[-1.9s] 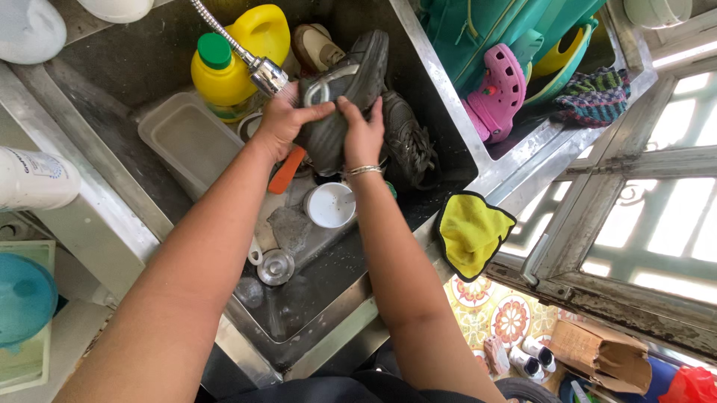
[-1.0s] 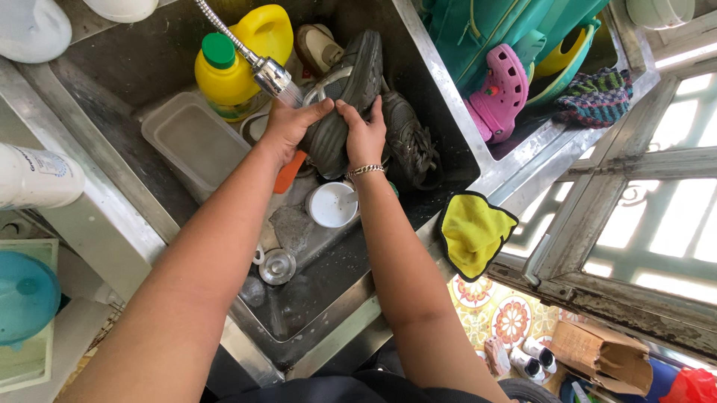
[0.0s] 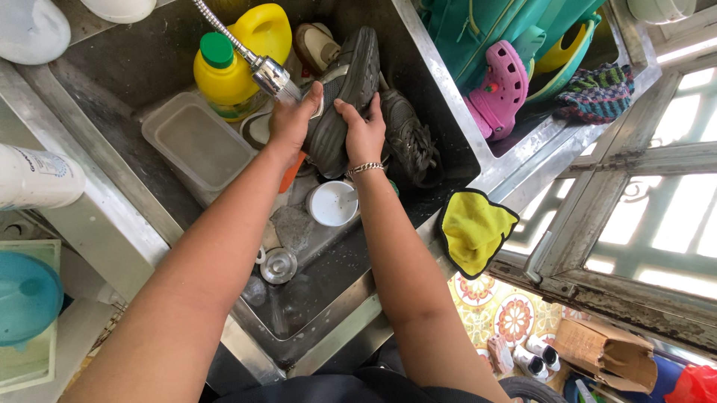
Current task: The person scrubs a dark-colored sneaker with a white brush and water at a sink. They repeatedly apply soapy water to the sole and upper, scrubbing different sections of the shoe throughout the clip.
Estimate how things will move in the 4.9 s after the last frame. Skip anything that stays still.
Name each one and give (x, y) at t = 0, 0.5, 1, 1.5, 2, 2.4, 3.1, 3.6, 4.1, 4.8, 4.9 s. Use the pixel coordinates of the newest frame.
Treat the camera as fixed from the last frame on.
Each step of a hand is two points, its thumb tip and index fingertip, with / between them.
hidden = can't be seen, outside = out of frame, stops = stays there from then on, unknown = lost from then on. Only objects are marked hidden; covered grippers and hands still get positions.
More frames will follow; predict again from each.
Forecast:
dark sneaker: (342, 98) (342, 99) (329, 117) (304, 155) (301, 157) (308, 161) (308, 153) (308, 136) (324, 98) (344, 84) (345, 84)
left hand: (319, 87)/(316, 99) (332, 95)/(324, 105) (343, 153)/(313, 157) (267, 115)/(269, 120) (297, 88)/(297, 91) (305, 102)/(307, 96) (303, 94)/(300, 93) (295, 94)/(295, 88) (277, 116)/(289, 107) (301, 120)/(311, 111) (298, 120)/(311, 112)
right hand: (340, 106)/(374, 94) (349, 101)/(357, 87) (335, 102)/(317, 118) (306, 141)/(319, 129) (305, 142)/(295, 144) (299, 134)/(297, 143) (298, 131)/(309, 133) (308, 122)/(313, 113) (325, 94)/(349, 84) (344, 86)/(368, 74) (342, 88)/(367, 75)

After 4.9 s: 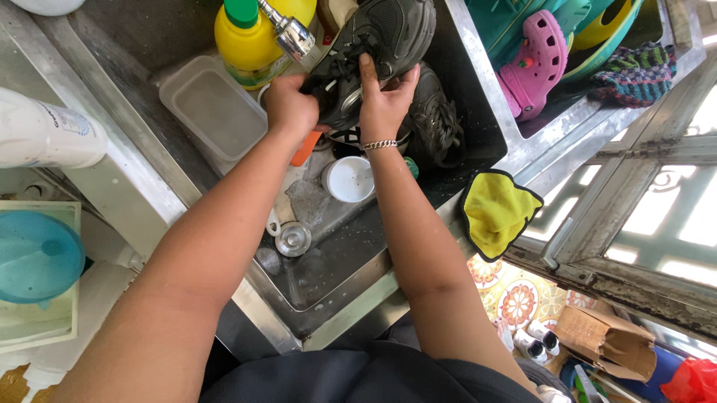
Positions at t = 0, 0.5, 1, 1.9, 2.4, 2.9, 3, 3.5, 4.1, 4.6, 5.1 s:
dark sneaker: (367, 56) (377, 55) (361, 123) (388, 76) (378, 72) (401, 67) (409, 73) (394, 167) (396, 281) (458, 295) hidden
left hand: (317, 93)/(330, 85) (333, 92)/(344, 87) (330, 98)/(351, 93) (329, 75)/(326, 81) (320, 76)/(316, 75) (340, 98)/(356, 89) (339, 105)/(363, 90) (349, 136)/(364, 126) (343, 218)/(360, 209) (400, 302)/(420, 246) (412, 306)/(431, 249)
right hand: (365, 60)/(391, 48) (369, 61)/(410, 39) (361, 138)/(398, 105) (376, 77)/(394, 77) (369, 75)/(387, 74) (394, 78)/(418, 70) (399, 89)/(432, 78) (385, 189)/(427, 169) (414, 386)/(436, 299) (471, 321)/(457, 305) (434, 211)/(422, 203)

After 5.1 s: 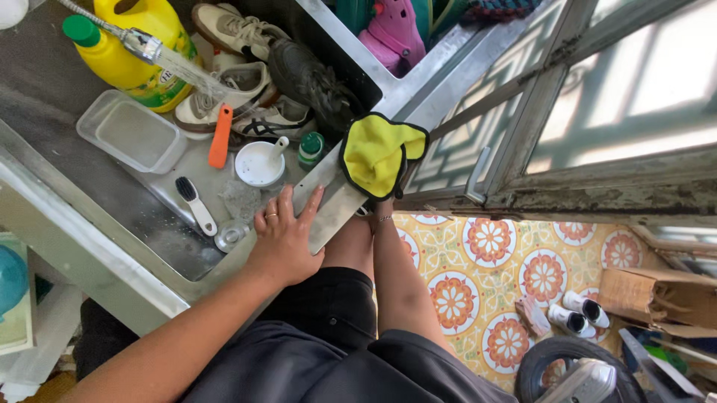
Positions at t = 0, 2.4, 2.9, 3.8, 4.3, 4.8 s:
dark sneaker: (314, 84) (212, 82) (216, 49) (136, 143) (96, 245) (105, 275)
white scrub brush: (277, 151) (277, 151) (277, 151) (277, 151) (267, 159) (258, 167)
right hand: (384, 180)/(374, 177) (247, 77)/(245, 88) (251, 54)/(228, 46) (161, 201)/(151, 177) (273, 144)/(274, 139) (256, 159)/(275, 149)

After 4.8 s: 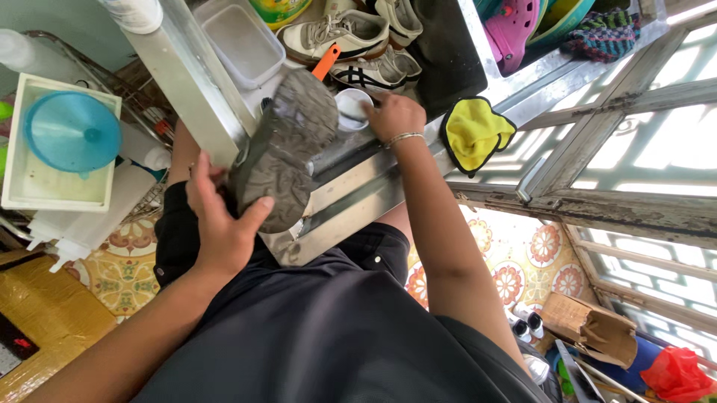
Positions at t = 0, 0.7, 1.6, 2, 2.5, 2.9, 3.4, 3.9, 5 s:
dark sneaker: (282, 148) (308, 159) (323, 170) (327, 167) (327, 156) (330, 160) (330, 159) (332, 150) (327, 164)
white scrub brush: (358, 114) (365, 148) (340, 172) (338, 166) (328, 180) (340, 168) (316, 173) (304, 173) (407, 196)
left hand: (264, 200)/(212, 154) (304, 213)/(277, 135) (294, 204)/(274, 161) (329, 225)/(301, 158) (329, 211)/(304, 149) (327, 214)/(305, 151) (327, 212)/(301, 152) (325, 212)/(299, 148) (331, 214)/(300, 151)
right hand: (365, 106)/(378, 104) (376, 175)/(379, 146) (348, 195)/(354, 162) (344, 191)/(345, 162) (336, 200)/(335, 170) (341, 194)/(340, 165) (327, 194)/(322, 162) (321, 190)/(314, 155) (386, 220)/(387, 202)

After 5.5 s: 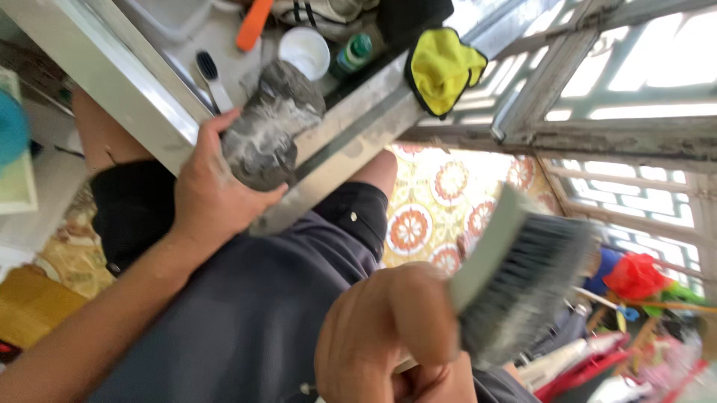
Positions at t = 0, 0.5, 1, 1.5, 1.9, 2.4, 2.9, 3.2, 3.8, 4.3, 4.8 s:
dark sneaker: (271, 125) (276, 123) (266, 117) (262, 117) (265, 115) (265, 114) (264, 116) (267, 118) (275, 113) stops
white scrub brush: (504, 285) (426, 155) (249, 165) (243, 152) (261, 154) (281, 162) (285, 160) (280, 173) (288, 162) (271, 177) (276, 166)
left hand: (285, 181)/(232, 106) (290, 172)/(236, 105) (279, 171)/(234, 106) (281, 173)/(235, 96) (279, 173)/(234, 95) (282, 170)/(232, 99) (289, 170)/(236, 104) (288, 173)/(235, 103) (287, 174)/(238, 111) (284, 179)/(239, 120) (288, 182)/(240, 122)
right hand: outside/(436, 356) (394, 180)/(390, 157) (269, 174)/(240, 147) (266, 167)/(234, 138) (283, 162)/(252, 137) (296, 171)/(287, 145) (299, 172)/(291, 142) (293, 181)/(284, 146) (302, 171)/(293, 141) (297, 179)/(288, 145) (299, 172)/(292, 141)

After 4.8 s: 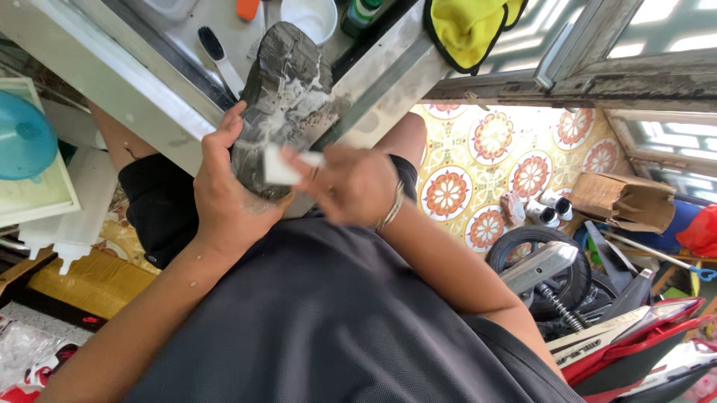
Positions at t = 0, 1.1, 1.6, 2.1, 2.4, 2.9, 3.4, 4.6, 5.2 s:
dark sneaker: (280, 109) (281, 108) (283, 109) (280, 111) (280, 109) (276, 103) (276, 108) (268, 118) (196, 137)
white scrub brush: (287, 166) (292, 163) (278, 168) (271, 168) (275, 149) (266, 143) (253, 145) (277, 116) (316, 1)
left hand: (301, 182)/(240, 126) (293, 184)/(246, 133) (295, 184)/(244, 135) (293, 183)/(241, 136) (295, 180)/(241, 134) (295, 174)/(236, 127) (296, 180)/(232, 119) (288, 182)/(230, 131) (242, 212)/(134, 113)
right hand: (312, 168)/(300, 137) (313, 171)/(301, 136) (302, 172)/(287, 137) (297, 169)/(280, 134) (297, 162)/(276, 127) (288, 150)/(271, 111) (279, 152)/(255, 113) (284, 154)/(260, 117) (328, 19)/(335, 8)

